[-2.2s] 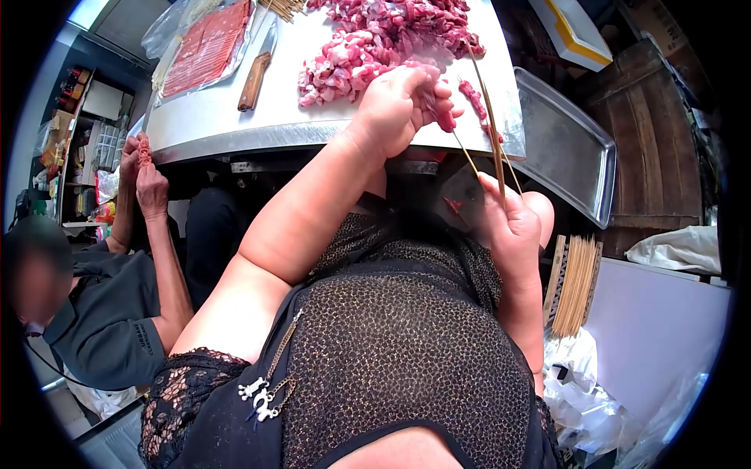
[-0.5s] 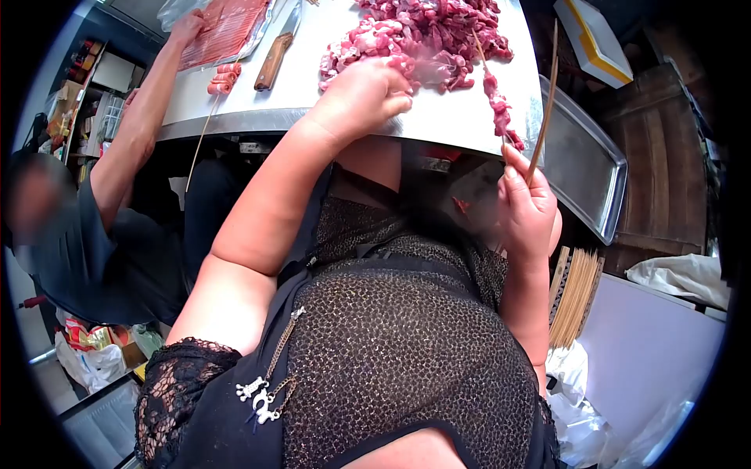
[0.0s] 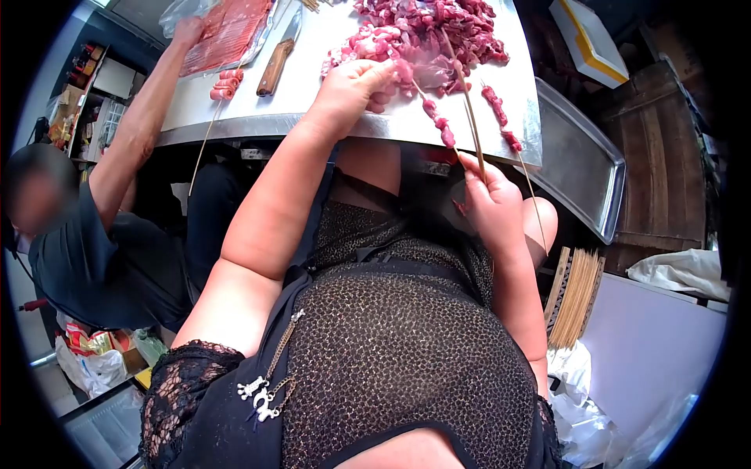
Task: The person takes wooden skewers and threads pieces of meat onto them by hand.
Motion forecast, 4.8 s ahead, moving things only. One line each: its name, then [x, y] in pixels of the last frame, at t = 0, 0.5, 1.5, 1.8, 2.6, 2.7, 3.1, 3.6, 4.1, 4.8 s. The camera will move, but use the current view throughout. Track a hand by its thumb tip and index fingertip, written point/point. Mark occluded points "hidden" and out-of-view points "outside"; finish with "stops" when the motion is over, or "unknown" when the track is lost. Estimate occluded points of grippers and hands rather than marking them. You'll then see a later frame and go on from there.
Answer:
wooden skewer with meat: [442, 127] [449, 127] [455, 134] [459, 137] [457, 129] [453, 123] [467, 136] [503, 126] [467, 126] [469, 133]
bunch of bare wooden skewers: [472, 117] [490, 127] [490, 123] [494, 126] [495, 129] [487, 121] [486, 142] [553, 138] [514, 131] [515, 141]
small fatty meat piece: [399, 70] [405, 65] [432, 69] [432, 77] [445, 101] [444, 94] [461, 89] [492, 89] [449, 84] [452, 93]
left hand: [391, 66]/[395, 80] [398, 57]/[402, 51] [420, 60]/[425, 53] [422, 62]/[437, 63] [440, 83]/[459, 86] [435, 75]/[453, 76] [472, 92]/[485, 106] [420, 62]/[406, 57] [418, 34]/[434, 35] [432, 42]/[447, 48]
right hand: [469, 174]/[461, 157] [473, 186]/[467, 166] [474, 188]/[470, 169] [482, 190]/[478, 171] [473, 182]/[467, 160] [474, 184]/[471, 165] [477, 206]/[477, 187] [512, 199]/[508, 177] [490, 200]/[485, 180] [492, 206]/[488, 187]

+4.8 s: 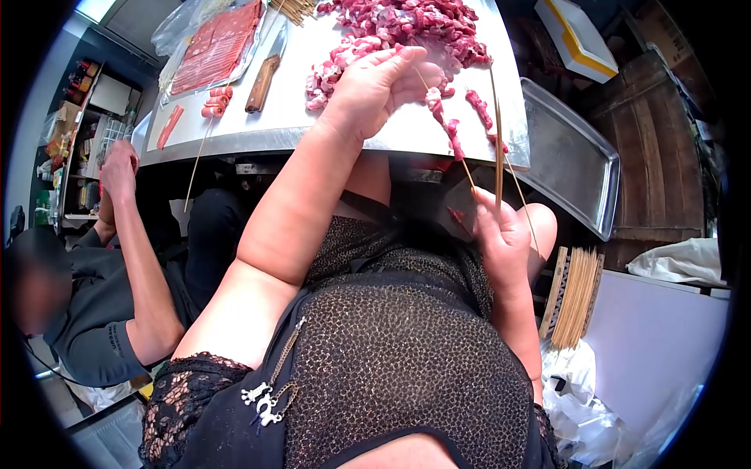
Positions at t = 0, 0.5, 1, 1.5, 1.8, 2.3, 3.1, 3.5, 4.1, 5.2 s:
wooden skewer with meat: [453, 138] [461, 146] [453, 143] [454, 138] [445, 139] [478, 139] [499, 146] stops
bunch of bare wooden skewers: [499, 143] [509, 145] [510, 143] [505, 138] [480, 156] [515, 147] [534, 146] [515, 139] [476, 127] [477, 128]
small fatty meat piece: [434, 100] [443, 106] [443, 107] [443, 101] [450, 102] [461, 103] [480, 108] stops
red meat piece: [405, 54] [414, 60] [424, 66] [437, 86] [444, 87] [455, 88] [472, 97] stops
left hand: [408, 50]/[424, 55] [417, 64]/[443, 71] [425, 72]/[448, 78] [415, 58]/[441, 59] [421, 68]/[445, 76] [421, 65]/[476, 83] [407, 86]/[400, 82] [397, 43]/[409, 48] [420, 77]/[415, 58] [430, 99]/[433, 80]
right hand: [479, 211]/[474, 191] [486, 210]/[481, 190] [479, 210]/[469, 191] [475, 206]/[468, 187] [467, 206]/[460, 187] [501, 209]/[498, 186] [544, 181]/[545, 171] [525, 196]/[511, 206] [466, 184]/[464, 168] [476, 184]/[474, 168]

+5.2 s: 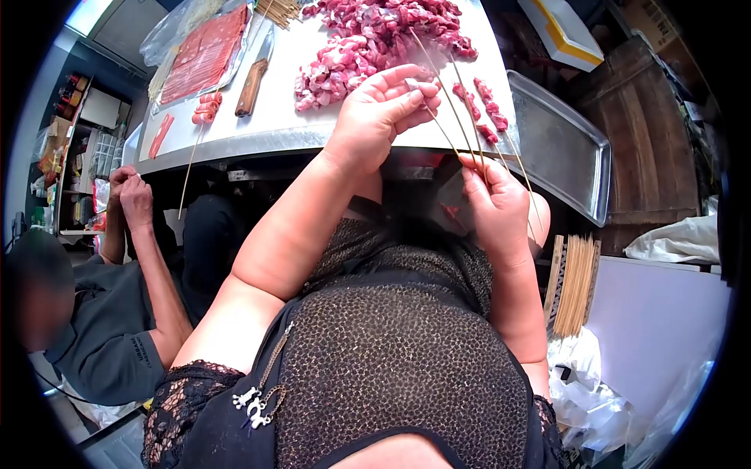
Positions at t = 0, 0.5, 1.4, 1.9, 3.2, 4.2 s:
wooden skewer: [444, 131] [434, 125] [422, 126] [426, 130] stops
bunch of bare wooden skewers: [465, 117] [454, 107] [451, 115] [446, 111] [458, 122] [457, 116]
small pink meat piece: [414, 86] [416, 91] [402, 95] [414, 100] [428, 121] [422, 118]
left hand: [416, 90]/[418, 73] [416, 89]/[419, 77] [385, 78]/[405, 77] [398, 91]/[416, 84] [388, 80]/[412, 82] [402, 97]/[424, 95]
right hand: [467, 172]/[464, 157] [448, 155]/[446, 142] [445, 167]/[442, 156] [440, 162]/[437, 150] [457, 172]/[454, 157] [447, 171]/[438, 161]

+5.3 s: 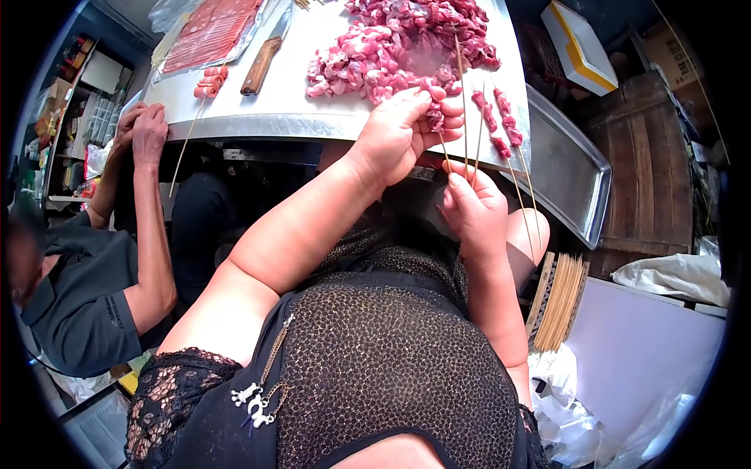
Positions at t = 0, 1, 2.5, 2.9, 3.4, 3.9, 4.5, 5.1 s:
wooden skewer: [440, 136] [454, 117] [437, 122] [429, 133] [433, 128] [438, 124] [434, 134] [409, 144]
bunch of bare wooden skewers: [472, 127] [482, 117] [471, 119] [459, 127] [470, 131] [477, 126] [463, 131] [431, 136]
small pink meat piece: [437, 121] hidden [446, 149] [439, 158] [443, 154] [449, 152] [447, 162] [427, 167]
pale pink fatty meat strip: hidden hidden [357, 44] [384, 55] [390, 61] [397, 86] [388, 68] [349, 65]
left hand: [424, 94]/[445, 93] [448, 108]/[463, 114] [329, 22]/[353, 28] [384, 56]/[378, 32] [394, 62]/[388, 38] [397, 94]/[403, 63] [370, 59]/[393, 51] [334, 55]/[342, 48]
right hand: [455, 178]/[446, 166] [460, 181]/[452, 163] [457, 187]/[450, 171] [455, 194]/[447, 179] [456, 193]/[448, 178] [461, 191]/[455, 174] [464, 200]/[459, 184] [450, 198]/[445, 185]

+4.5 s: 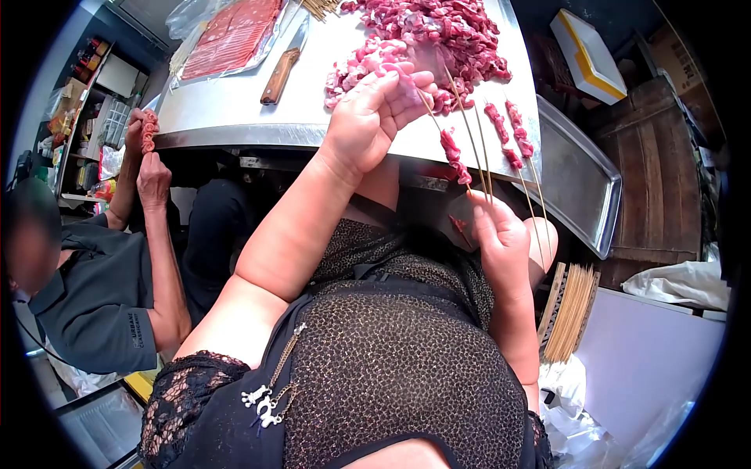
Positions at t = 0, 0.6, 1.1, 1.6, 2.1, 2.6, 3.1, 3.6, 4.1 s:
wooden skewer: [449, 147] [425, 156] [432, 168] [445, 170] [451, 178] [449, 180] [458, 202] [455, 194] [441, 196]
bunch of bare wooden skewers: [476, 143] [446, 148] [449, 160] [479, 168] [485, 180] [487, 170] [490, 197] [492, 189] [478, 190]
small pink meat piece: [461, 174] [442, 179] [448, 187] [459, 196] [460, 205] [456, 191] [469, 226] [467, 220] [450, 216]
pale pink fatty meat strip: [405, 82] [368, 79] [381, 104] [395, 93] [416, 107] [423, 126] [433, 129] [435, 147] [434, 171]
left hand: [388, 74]/[410, 66] [354, 69]/[361, 63] [373, 107]/[384, 107] [384, 93]/[403, 91] [412, 114]/[428, 108] [428, 127]/[436, 125] [428, 122]/[432, 117] [422, 132]/[443, 128] [424, 150]/[439, 151]
right hand: [477, 210]/[472, 195] [464, 208]/[459, 196] [468, 218]/[465, 206] [473, 233]/[468, 217] [468, 241]/[463, 226] [463, 229]/[454, 213] [480, 263]/[473, 247] [477, 255]/[471, 239] [460, 251]/[455, 235]

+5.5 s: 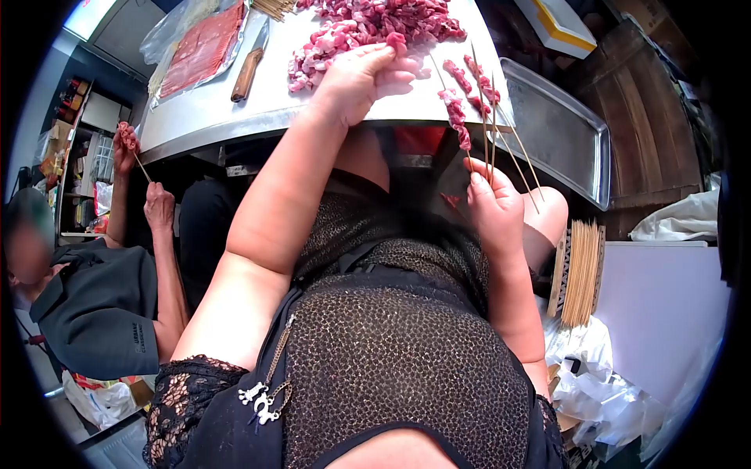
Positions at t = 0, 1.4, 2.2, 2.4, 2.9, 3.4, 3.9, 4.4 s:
wooden skewer: [455, 115] [428, 129] [431, 131] [426, 130] [428, 105] [415, 123] [444, 114] [432, 123]
bunch of bare wooden skewers: [488, 120] [457, 130] [460, 127] [457, 128] [460, 111] [444, 124] [492, 116] [471, 124]
small pink meat piece: [464, 141] [442, 150] [445, 153] [436, 143] [432, 112] [439, 117] [447, 122] hidden
pale pink fatty meat strip: [449, 101] [421, 115] [425, 120] [420, 123] [426, 116] [433, 107] [440, 98] hidden
red meat piece: [395, 45] [386, 68] [393, 71] [410, 105] [416, 94] [422, 82] [428, 70] hidden
left hand: [390, 50]/[403, 52] [388, 64]/[397, 57] [385, 72]/[399, 65] [375, 60]/[382, 51] [395, 53]/[412, 52] [396, 49]/[412, 67] [374, 40]/[432, 50] [414, 61]/[433, 78]
right hand: [473, 176]/[465, 162] [458, 186]/[454, 170] [458, 187]/[455, 171] [460, 188]/[457, 171] [452, 162]/[452, 144] [441, 184]/[423, 176] [464, 175]/[457, 157] [451, 182]/[446, 163]

